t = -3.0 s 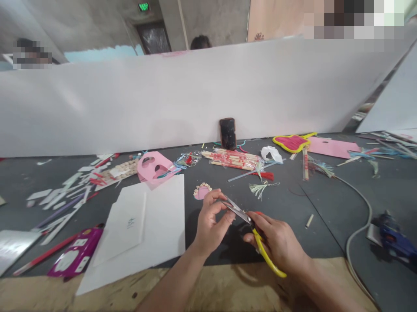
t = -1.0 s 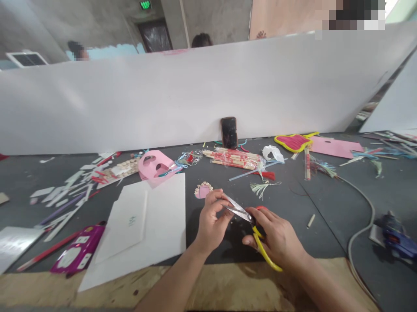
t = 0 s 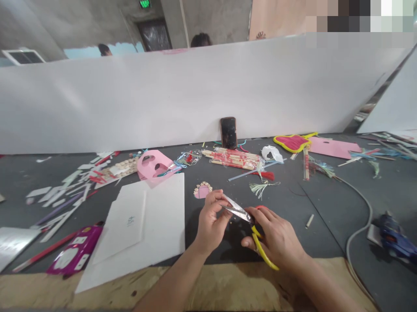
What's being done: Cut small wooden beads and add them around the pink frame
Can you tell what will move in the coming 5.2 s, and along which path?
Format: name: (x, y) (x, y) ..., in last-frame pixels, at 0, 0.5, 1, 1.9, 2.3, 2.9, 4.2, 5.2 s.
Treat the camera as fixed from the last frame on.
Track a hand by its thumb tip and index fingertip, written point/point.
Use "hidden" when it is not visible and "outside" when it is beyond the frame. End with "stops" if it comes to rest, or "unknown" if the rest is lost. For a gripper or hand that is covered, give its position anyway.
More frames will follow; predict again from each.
scissors with red and yellow handles: (251, 219) (252, 222) (252, 220) (257, 230) (263, 245) (262, 250) (261, 252) (260, 248)
small wooden stick: (226, 205) (229, 207) (227, 205) (231, 212) (234, 229) (234, 235) stops
left hand: (231, 207)/(233, 210) (232, 209)/(234, 213) (232, 208)/(233, 212) (236, 213)/(237, 217) (239, 231)/(241, 236) (238, 237)/(240, 243) stops
right hand: (242, 237)/(246, 213) (246, 234)/(247, 216) (243, 235)/(246, 213) (252, 243)/(253, 222) (259, 258)/(264, 248) (259, 267)/(261, 246) (259, 259)/(265, 259) (258, 258)/(265, 258)

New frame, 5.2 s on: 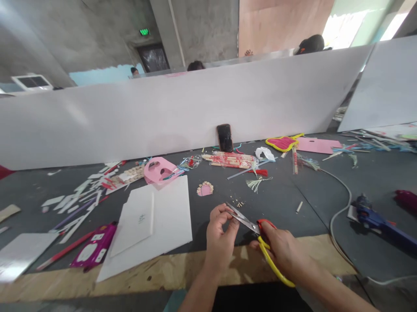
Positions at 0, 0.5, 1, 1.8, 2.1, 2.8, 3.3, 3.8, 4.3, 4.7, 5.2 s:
right hand: (255, 238)/(261, 238) (254, 242)/(258, 233) (255, 239)/(259, 238) (256, 245)/(259, 240) (255, 244)/(259, 242) (256, 247)/(259, 239) (257, 244)/(261, 241) (255, 249)/(260, 240) (255, 246)/(260, 241) (255, 249)/(260, 236) (258, 242)/(260, 239)

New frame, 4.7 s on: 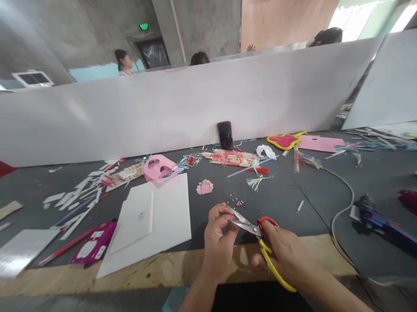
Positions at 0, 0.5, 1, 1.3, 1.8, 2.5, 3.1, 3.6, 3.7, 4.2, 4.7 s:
scissors with red and yellow handles: (258, 231) (257, 232) (260, 230) (263, 231) (257, 227) (300, 184) (258, 221) (258, 226) stops
small wooden stick: (233, 219) (233, 218) (235, 217) (238, 217) (233, 215) hidden hidden (234, 212) (234, 212) (237, 212) (235, 216)
left hand: (236, 220)/(240, 224) (236, 219)/(239, 222) (239, 218)/(242, 222) (242, 218)/(244, 220) (237, 214)/(240, 217) (244, 219)/(246, 212) (237, 209)/(238, 205) (235, 211)/(239, 213) (235, 211)/(239, 213) (237, 213)/(240, 214) (237, 215)/(243, 219)
right hand: (255, 248)/(260, 235) (257, 241)/(260, 238) (259, 247)/(262, 232) (262, 246)/(265, 233) (255, 239)/(260, 230) (315, 176)/(292, 193) (253, 231)/(258, 229) (257, 242)/(259, 230) (259, 244)/(258, 229) (254, 235)/(259, 233) (259, 244)/(262, 235)

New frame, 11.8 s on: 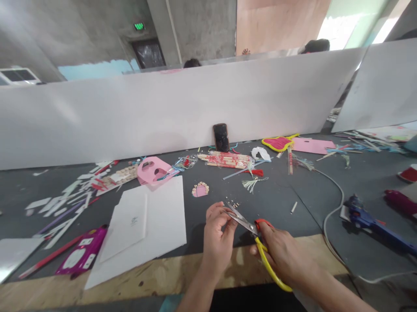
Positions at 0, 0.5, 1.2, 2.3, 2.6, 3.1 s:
scissors with red and yellow handles: (255, 231) (251, 230) (268, 218) (284, 200) stops
small wooden stick: (231, 217) (228, 214) (228, 210) (223, 219) (231, 214) (236, 204)
left hand: (234, 215)/(239, 222) (230, 213)/(235, 218) (227, 209)/(231, 212) (222, 220)/(224, 223) (229, 213)/(232, 216) (234, 205)/(236, 208)
right hand: (254, 243)/(255, 232) (250, 239)/(253, 233) (266, 232)/(270, 218) unknown

